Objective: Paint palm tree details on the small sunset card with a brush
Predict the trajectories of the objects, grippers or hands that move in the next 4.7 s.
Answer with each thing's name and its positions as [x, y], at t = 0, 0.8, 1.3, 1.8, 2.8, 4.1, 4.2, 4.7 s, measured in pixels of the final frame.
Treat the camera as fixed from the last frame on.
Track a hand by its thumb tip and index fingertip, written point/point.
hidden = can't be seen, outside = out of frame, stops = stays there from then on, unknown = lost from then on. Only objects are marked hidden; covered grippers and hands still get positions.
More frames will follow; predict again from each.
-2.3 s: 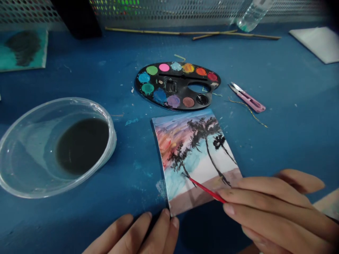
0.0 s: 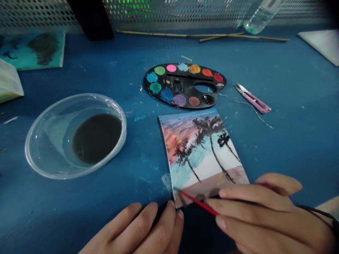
red paintbrush: [208, 208] outside [248, 189] [245, 196] [249, 196] [234, 210] [237, 199] [228, 207]
right hand: [244, 218]/[220, 220] outside/[321, 157] [252, 187]/[239, 188] [252, 194]/[236, 194] [256, 198]/[242, 200] [248, 212]/[229, 211] [247, 209]/[228, 206] [243, 223]/[223, 217]

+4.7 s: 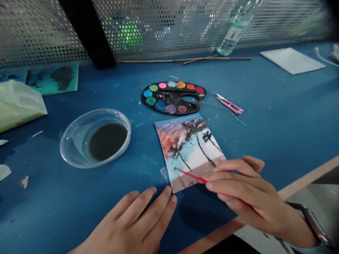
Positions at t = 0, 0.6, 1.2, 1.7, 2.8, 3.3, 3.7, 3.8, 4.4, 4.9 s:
red paintbrush: [211, 184] [206, 182] [202, 180] [206, 180] [230, 171] [264, 94] [203, 97] [203, 94] [88, 125] [97, 78]
left hand: [162, 229]/[173, 204] [167, 241]/[176, 214] [164, 242]/[175, 216] [165, 241]/[175, 214] [165, 244]/[174, 215] [167, 237]/[172, 213] unknown
right hand: [221, 193]/[208, 193] [214, 190]/[202, 190] [210, 187]/[199, 189] [214, 188]/[201, 189] [238, 172]/[225, 171] [269, 89]/[238, 100] [200, 91]/[199, 106] [200, 86]/[197, 103] [80, 120]/[99, 132] [92, 63]/[91, 78]

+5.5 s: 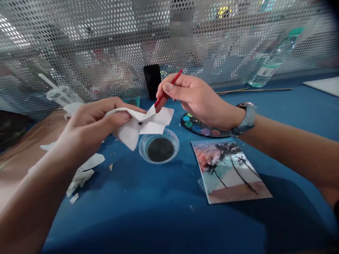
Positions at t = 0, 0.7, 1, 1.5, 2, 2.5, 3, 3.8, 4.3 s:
red paintbrush: [164, 94] [216, 74] [237, 96] [244, 107] [236, 109] [253, 102] [314, 96] [286, 77] [229, 100]
white paper tissue: [139, 123] [101, 115] [97, 149] stops
left hand: [130, 114]/[137, 115] [93, 97]/[98, 99] [113, 108]/[111, 106] [201, 131]/[196, 131] [197, 129]/[191, 131] [206, 125]/[200, 131] [243, 119]/[237, 126] [165, 97]/[159, 103] [132, 132]/[130, 135]
right hand: [161, 85]/[162, 99] [223, 59]/[219, 72] [243, 83]/[237, 95] [254, 93]/[243, 106] [252, 91]/[239, 106] [270, 83]/[251, 102] [325, 79]/[308, 95] [294, 68]/[288, 78] [230, 95]/[226, 104]

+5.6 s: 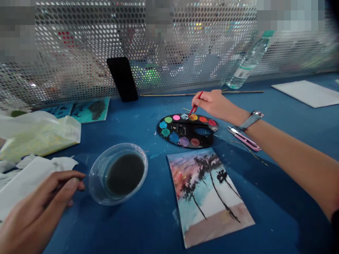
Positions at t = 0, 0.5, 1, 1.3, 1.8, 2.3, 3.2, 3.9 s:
red paintbrush: [196, 104] [196, 103] [218, 78] [223, 77] [200, 105] [195, 115] [198, 107] [197, 108]
clear plastic water bowl: [118, 174] [120, 164] [121, 154] [146, 134] [161, 134] [155, 123] [171, 120] [171, 118]
right hand: [194, 100]/[195, 108] [195, 96]/[195, 105] [218, 71]/[215, 81] [228, 65]/[224, 79] [199, 97]/[197, 110] [189, 114]/[194, 120] [194, 105]/[194, 114] [193, 105]/[194, 114]

